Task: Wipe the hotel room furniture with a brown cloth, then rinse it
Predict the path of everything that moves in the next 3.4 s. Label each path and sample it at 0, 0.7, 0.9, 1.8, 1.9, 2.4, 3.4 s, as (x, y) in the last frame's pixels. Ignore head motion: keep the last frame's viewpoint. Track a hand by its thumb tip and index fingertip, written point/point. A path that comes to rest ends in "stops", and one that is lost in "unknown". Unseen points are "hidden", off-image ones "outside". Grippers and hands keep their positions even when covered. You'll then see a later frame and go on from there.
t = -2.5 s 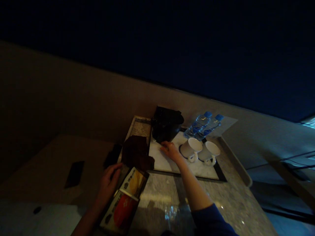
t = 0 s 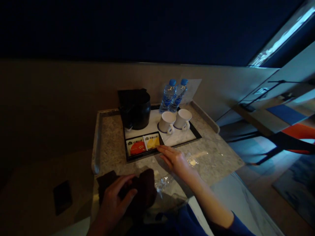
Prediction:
brown cloth: (132, 191) (135, 187) (137, 187) (136, 187) (137, 186) (138, 185) (137, 181)
clear plastic packet: (165, 180) (176, 167) (187, 159) (176, 141) (175, 140) (170, 140) (178, 138)
left hand: (136, 187)/(136, 176) (134, 180)/(134, 172) (133, 178)/(132, 171) (132, 176)/(131, 171) (132, 176)/(132, 172) (131, 178)/(130, 172) (89, 222)/(88, 211)
right hand: (161, 155)/(156, 149) (188, 167)/(184, 168) (200, 155)/(194, 156) unknown

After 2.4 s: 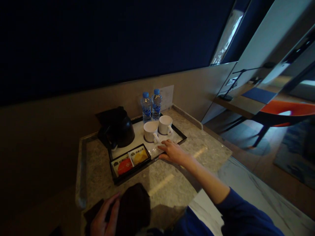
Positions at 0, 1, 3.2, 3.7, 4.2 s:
brown cloth: (129, 210) (127, 206) (194, 133) (175, 117) (189, 112)
clear plastic packet: (157, 150) (164, 145) stops
left hand: (117, 204)/(118, 198) outside unknown
right hand: (158, 159)/(159, 150) (131, 225)/(119, 211) (191, 136)/(188, 130) (174, 121)/(172, 118) (188, 111)/(186, 109)

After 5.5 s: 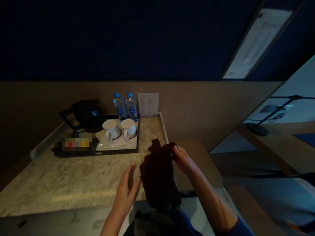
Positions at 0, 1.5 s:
brown cloth: (159, 174) (232, 151)
left hand: (135, 179)/(130, 167) (221, 138)/(216, 138)
right hand: (173, 148)/(167, 149) (238, 154)/(231, 151)

